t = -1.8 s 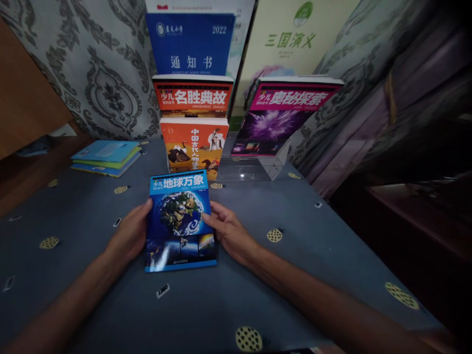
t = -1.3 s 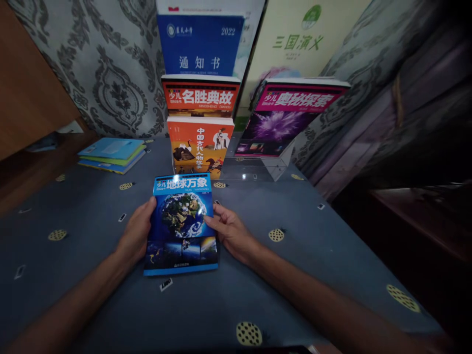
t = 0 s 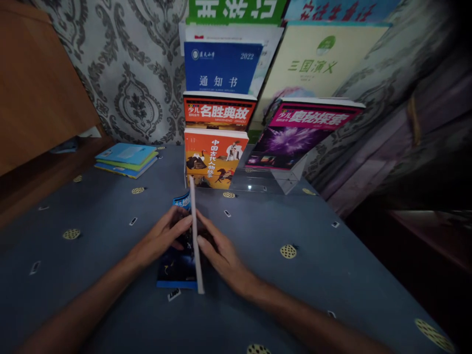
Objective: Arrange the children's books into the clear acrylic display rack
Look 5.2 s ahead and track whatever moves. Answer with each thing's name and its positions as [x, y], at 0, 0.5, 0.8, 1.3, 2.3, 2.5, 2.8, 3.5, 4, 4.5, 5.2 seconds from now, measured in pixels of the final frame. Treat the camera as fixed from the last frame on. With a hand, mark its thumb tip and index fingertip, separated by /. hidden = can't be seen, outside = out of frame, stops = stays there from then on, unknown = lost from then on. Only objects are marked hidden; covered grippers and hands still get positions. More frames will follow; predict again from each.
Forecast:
dark blue book with Earth cover: [187, 239] [199, 238] [191, 231] [196, 238] [195, 236] [195, 238] [195, 241] [195, 238] [196, 234] [195, 236] [191, 230]
left hand: [194, 216]/[194, 219] [191, 232]/[191, 224] [187, 234]/[187, 224] [186, 235]/[187, 224] [190, 225]/[193, 216] [197, 213]/[201, 204] [203, 207]/[213, 202] [212, 237]/[222, 231] [216, 283]/[229, 270] [203, 250]/[215, 244] [170, 205]/[171, 195]
right hand: [197, 236]/[191, 208] [211, 223]/[215, 210] [177, 222]/[177, 210] [169, 203]/[170, 195] [210, 194]/[202, 189] [212, 192]/[204, 187] [213, 190]/[204, 186] [211, 193]/[203, 188] [210, 194]/[203, 189] [201, 216]/[198, 202] [203, 235]/[198, 214]

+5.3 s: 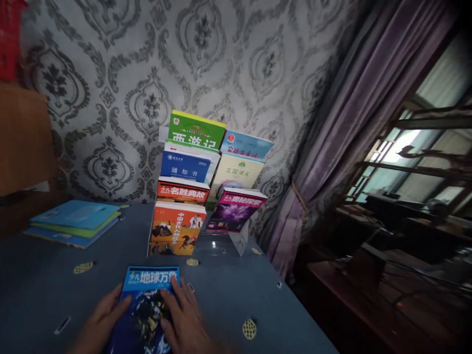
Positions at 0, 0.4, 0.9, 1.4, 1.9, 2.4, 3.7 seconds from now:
dark blue book with Earth cover: [146, 316] [150, 304] [148, 326] [154, 353] outside [156, 343] [158, 341]
left hand: [131, 285]/[135, 276] [132, 284]/[139, 265] [94, 337]/[114, 314] outside outside outside outside
right hand: [160, 325]/[158, 292] [175, 297]/[185, 264] [179, 312]/[168, 291] [192, 328]/[167, 318] [107, 329]/[111, 297] [173, 298]/[180, 275] outside/[175, 343]

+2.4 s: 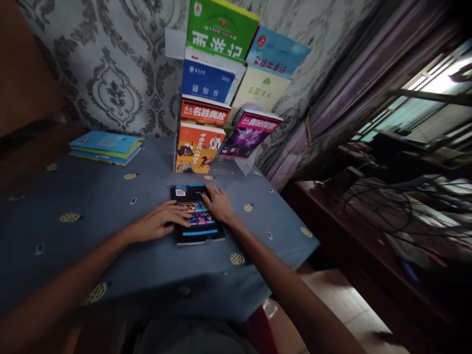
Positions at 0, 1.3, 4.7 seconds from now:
dark blue book with Earth cover: [195, 212] [198, 210] [222, 171]
left hand: [172, 227]/[191, 229] [206, 242]/[210, 231] [202, 158]/[194, 153]
right hand: [202, 195]/[203, 185] [215, 222]/[208, 211] [238, 171]/[238, 165]

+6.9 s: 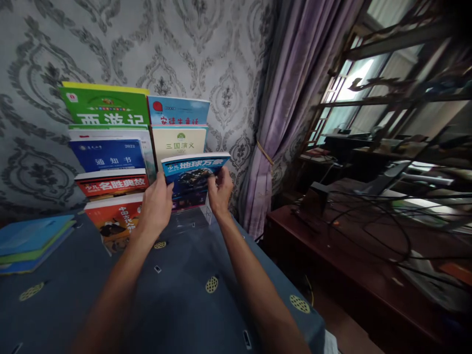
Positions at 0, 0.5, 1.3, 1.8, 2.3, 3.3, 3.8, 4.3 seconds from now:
dark blue book with Earth cover: [193, 178] [190, 179] [189, 187] [190, 185] [188, 184] stops
left hand: [171, 183]/[172, 178] [171, 183]/[172, 180] [165, 180]/[163, 169] [166, 188]/[166, 174] [173, 191]/[168, 179] [172, 195]/[163, 178] stops
right hand: [212, 173]/[212, 175] [207, 173]/[206, 173] [206, 178]/[204, 170] [204, 181]/[202, 179] [203, 183]/[201, 182] stops

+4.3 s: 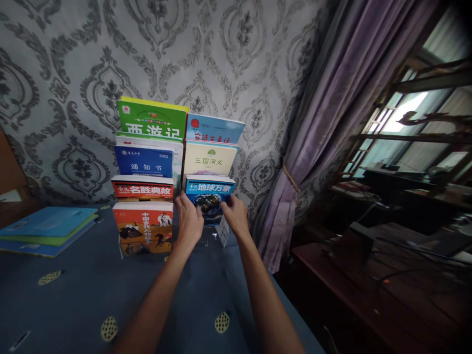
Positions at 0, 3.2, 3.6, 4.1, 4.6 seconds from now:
light blue book with girl on cover: [49, 221] [49, 221] [53, 219] [49, 230] [32, 290]
left hand: [194, 207]/[186, 189] [116, 284]/[130, 289] [63, 220]/[62, 215] [61, 240]/[65, 229] [45, 342]/[51, 303]
right hand: [223, 202]/[221, 203] [117, 304]/[109, 304] [115, 303]/[108, 308] stops

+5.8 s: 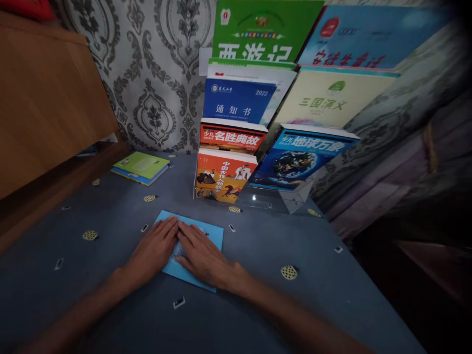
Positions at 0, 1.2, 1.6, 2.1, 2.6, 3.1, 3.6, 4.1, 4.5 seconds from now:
light blue book with girl on cover: [182, 248] [182, 249] [180, 249] [184, 249] [178, 250] [176, 251] [178, 253] [178, 242] [199, 258]
left hand: [172, 237]/[181, 225] [191, 289]/[204, 249] [188, 272]/[196, 234] [177, 243]/[177, 219] [171, 257]/[169, 226] [197, 325]/[202, 265] [194, 292]/[204, 252] [192, 245]/[190, 252] [180, 206]/[178, 215]
right hand: [175, 258]/[173, 231] [207, 247]/[202, 228] [206, 251]/[199, 233] [183, 260]/[178, 236] [209, 254]/[203, 231] [210, 254]/[204, 231] [213, 251]/[203, 232] [214, 254]/[207, 240] [224, 256]/[215, 243]

